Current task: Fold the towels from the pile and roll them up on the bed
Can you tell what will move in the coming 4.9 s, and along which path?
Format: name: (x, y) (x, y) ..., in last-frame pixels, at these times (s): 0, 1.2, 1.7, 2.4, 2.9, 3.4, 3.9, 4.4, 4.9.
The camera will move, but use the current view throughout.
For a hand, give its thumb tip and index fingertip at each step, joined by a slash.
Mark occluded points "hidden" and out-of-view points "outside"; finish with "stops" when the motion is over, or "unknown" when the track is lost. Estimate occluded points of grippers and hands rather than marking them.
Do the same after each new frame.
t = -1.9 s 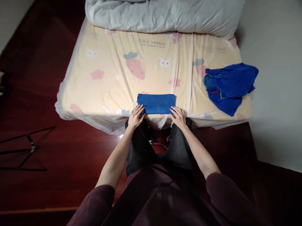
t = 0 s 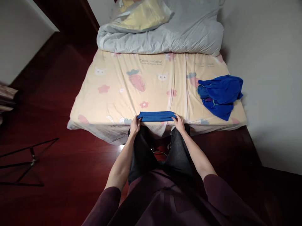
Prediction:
teal-blue towel: (157, 116) (158, 116) (159, 117) (156, 116) (155, 116) (156, 112) (147, 97) (109, 86) (98, 93)
left hand: (140, 119)/(140, 116) (141, 114)/(140, 116) (140, 116)/(138, 113) (159, 127)/(158, 122) (152, 111)/(151, 112) unknown
right hand: (173, 117)/(172, 115) (172, 114)/(173, 116) (172, 114)/(175, 117) (173, 114)/(175, 117) (173, 114)/(175, 118) (171, 116)/(175, 117) (133, 98)/(137, 89) (68, 82)/(83, 82) (52, 86)/(67, 87)

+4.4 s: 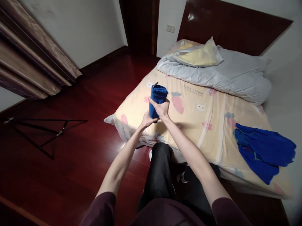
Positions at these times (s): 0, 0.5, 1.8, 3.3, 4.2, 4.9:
teal-blue towel: (157, 100) (144, 102) (141, 103) stops
royal blue towel: (268, 146) (268, 146) (268, 146) (272, 148) (211, 153) (190, 166)
left hand: (159, 119)/(155, 113) (144, 113)/(142, 108) (139, 125)/(127, 118) (168, 167)/(163, 156) (208, 179)/(210, 177) (190, 184)/(185, 184)
right hand: (148, 97)/(152, 98) (132, 94)/(137, 96) (144, 116)/(156, 105) (292, 161)/(286, 158) (221, 185)/(215, 178) (200, 186)/(198, 184)

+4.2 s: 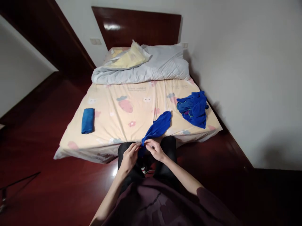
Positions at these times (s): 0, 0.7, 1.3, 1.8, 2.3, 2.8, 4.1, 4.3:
royal blue towel: (156, 129) (123, 151) (94, 172) (75, 178) (70, 186) (80, 170) (115, 109) (112, 102)
left hand: (138, 147)/(143, 145) (115, 158)/(118, 161) (76, 177)/(82, 172) (33, 187)/(49, 176) (19, 196)/(25, 190) (26, 166)/(33, 164) (56, 104)/(65, 104) (68, 111)/(72, 109)
right hand: (145, 146)/(143, 144) (147, 156)/(144, 155) (170, 153)/(163, 149) (174, 146)/(172, 146) (172, 158)/(178, 158) (179, 130)/(181, 130) (178, 97)/(178, 97) (176, 102)/(176, 101)

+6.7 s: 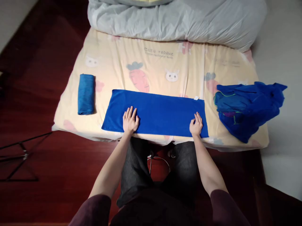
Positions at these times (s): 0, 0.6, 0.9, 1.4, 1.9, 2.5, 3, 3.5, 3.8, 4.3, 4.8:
left hand: (138, 117)/(137, 108) (117, 118)/(109, 112) (139, 112)/(137, 103) (123, 99)/(117, 92) (121, 97)/(115, 90) (121, 97)/(115, 90) unknown
right hand: (194, 120)/(193, 113) (195, 120)/(193, 114) (195, 120)/(193, 114) (196, 120)/(193, 113) (196, 119)/(193, 114) (191, 118)/(190, 110) (190, 105)/(192, 100) (197, 103)/(199, 99) (201, 116)/(203, 110) (206, 130)/(208, 123) (206, 131)/(208, 123)

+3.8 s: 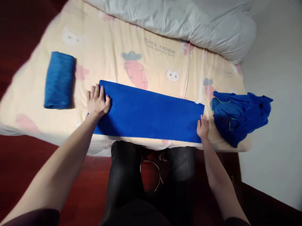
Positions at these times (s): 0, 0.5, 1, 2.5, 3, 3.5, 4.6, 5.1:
royal blue towel: (150, 115) (153, 112) (151, 111) (151, 111) (148, 110) (146, 111) (162, 120) (188, 123)
left hand: (108, 96)/(100, 86) (105, 137)/(94, 126) (139, 173)/(134, 158) (155, 141)/(157, 141) (155, 138)/(160, 134) (156, 140)/(159, 141) unknown
right hand: (199, 120)/(200, 114) (203, 134)/(204, 127) (203, 135)/(204, 127) (180, 104)/(178, 99) (157, 92)/(159, 93) (158, 87)/(160, 86) outside unknown

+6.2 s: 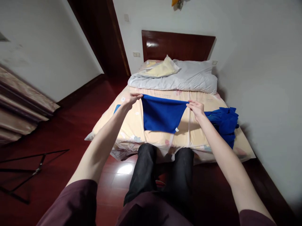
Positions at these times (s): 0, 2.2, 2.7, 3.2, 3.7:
royal blue towel: (163, 114) (163, 130) stops
right hand: (184, 103)/(188, 101) (177, 143)/(181, 143) (173, 122)/(177, 123) (174, 117)/(176, 119) (174, 118)/(175, 118)

